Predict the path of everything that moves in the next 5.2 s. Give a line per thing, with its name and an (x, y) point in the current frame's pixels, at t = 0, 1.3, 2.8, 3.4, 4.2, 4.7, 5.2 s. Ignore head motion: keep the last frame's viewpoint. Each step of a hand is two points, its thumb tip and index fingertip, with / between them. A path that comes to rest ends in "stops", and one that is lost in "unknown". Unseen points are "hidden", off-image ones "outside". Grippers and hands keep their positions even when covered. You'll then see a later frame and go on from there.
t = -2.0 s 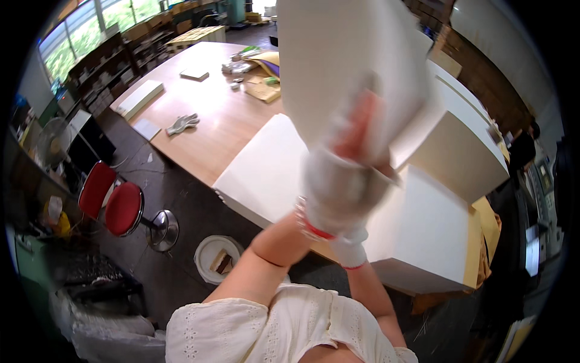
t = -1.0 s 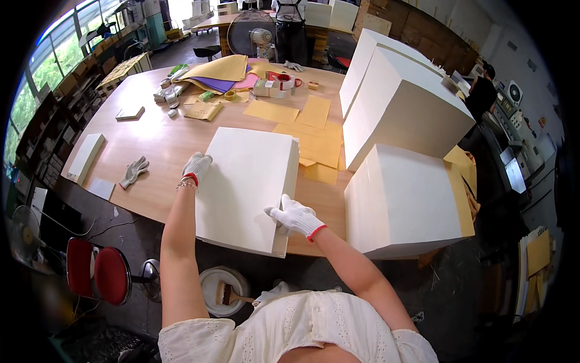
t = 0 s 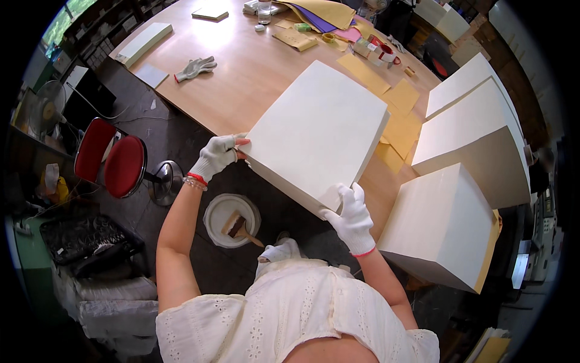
batch of white paper sheets: (315, 134) (349, 121) stops
batch of white paper sheets: (464, 227) (464, 227) (464, 227) (464, 227) (464, 227) (478, 244) (482, 244)
yellow paper strip: (489, 251) (489, 251) (483, 228) (391, 101) hidden hidden hidden
left hand: (243, 154)/(248, 140) (220, 129)/(227, 111) (477, 221)/(477, 223) (388, 81)/(386, 76) (464, 207)/(468, 201) (465, 281)/(473, 278) (469, 273)/(476, 272)
right hand: (323, 212)/(341, 186) (331, 233)/(340, 208) (443, 289)/(441, 279) (443, 285)/(441, 281) (445, 285)/(443, 278) (455, 293)/(455, 288) (462, 300)/(464, 289)

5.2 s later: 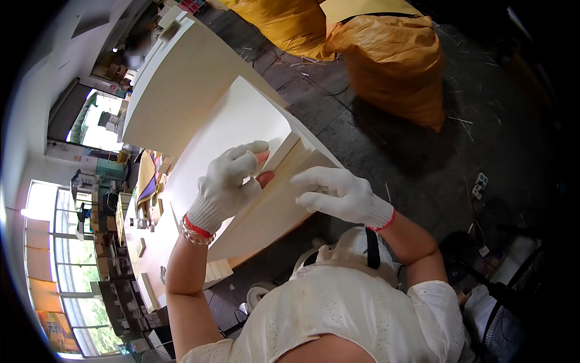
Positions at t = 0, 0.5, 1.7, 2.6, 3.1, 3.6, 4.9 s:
batch of white paper sheets: (231, 145) (232, 145) (195, 184) (111, 248) (125, 251) (186, 250) (171, 258)
left hand: (262, 176)/(258, 166) (269, 180)/(263, 161) (212, 173)/(195, 150) (92, 262)/(91, 259) (117, 251)/(95, 262) (166, 252)/(166, 251) (191, 294)/(182, 287)
right hand: (304, 199)/(293, 184) (297, 199)/(288, 176) (267, 205)/(254, 167) (217, 265)/(199, 250) (182, 267)/(175, 243) (195, 258)/(204, 237) (208, 283)/(196, 267)

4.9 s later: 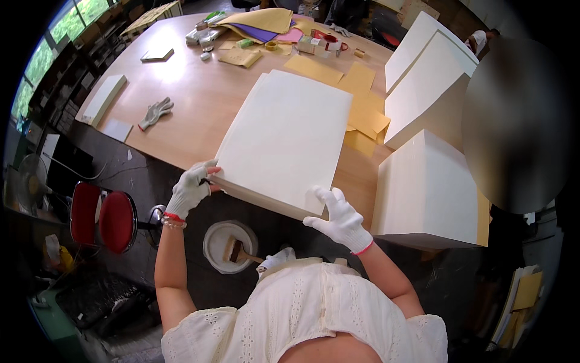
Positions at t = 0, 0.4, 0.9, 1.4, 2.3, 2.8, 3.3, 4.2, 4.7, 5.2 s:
batch of white paper sheets: (285, 138) (283, 142) (280, 142) (286, 142) (318, 135) stops
yellow paper strip: (483, 218) (483, 218) (483, 218) (483, 218) (483, 218) (484, 209) (483, 208) (455, 197) (452, 125) (381, 157)
single white paper sheet: (449, 189) (449, 189) (449, 189) (449, 189) (449, 189) (449, 189) (449, 189) (449, 189) (446, 177) (470, 207)
left hand: (215, 186)/(217, 168) (217, 181)/(215, 172) (215, 184)/(213, 173) (205, 183)/(206, 169) (274, 82)/(269, 70) (470, 245)/(473, 232) (471, 239)/(472, 229) (461, 172)/(459, 149) (456, 148)/(450, 127) (484, 198)/(481, 182)
right hand: (309, 220)/(319, 190) (308, 219)/(317, 192) (308, 220)/(315, 194) (300, 227)/(305, 197) (395, 274)/(395, 258) (468, 259)/(466, 254) (460, 249)/(457, 245) (461, 252)/(458, 250) (458, 253)/(455, 250) (469, 282)/(476, 271)

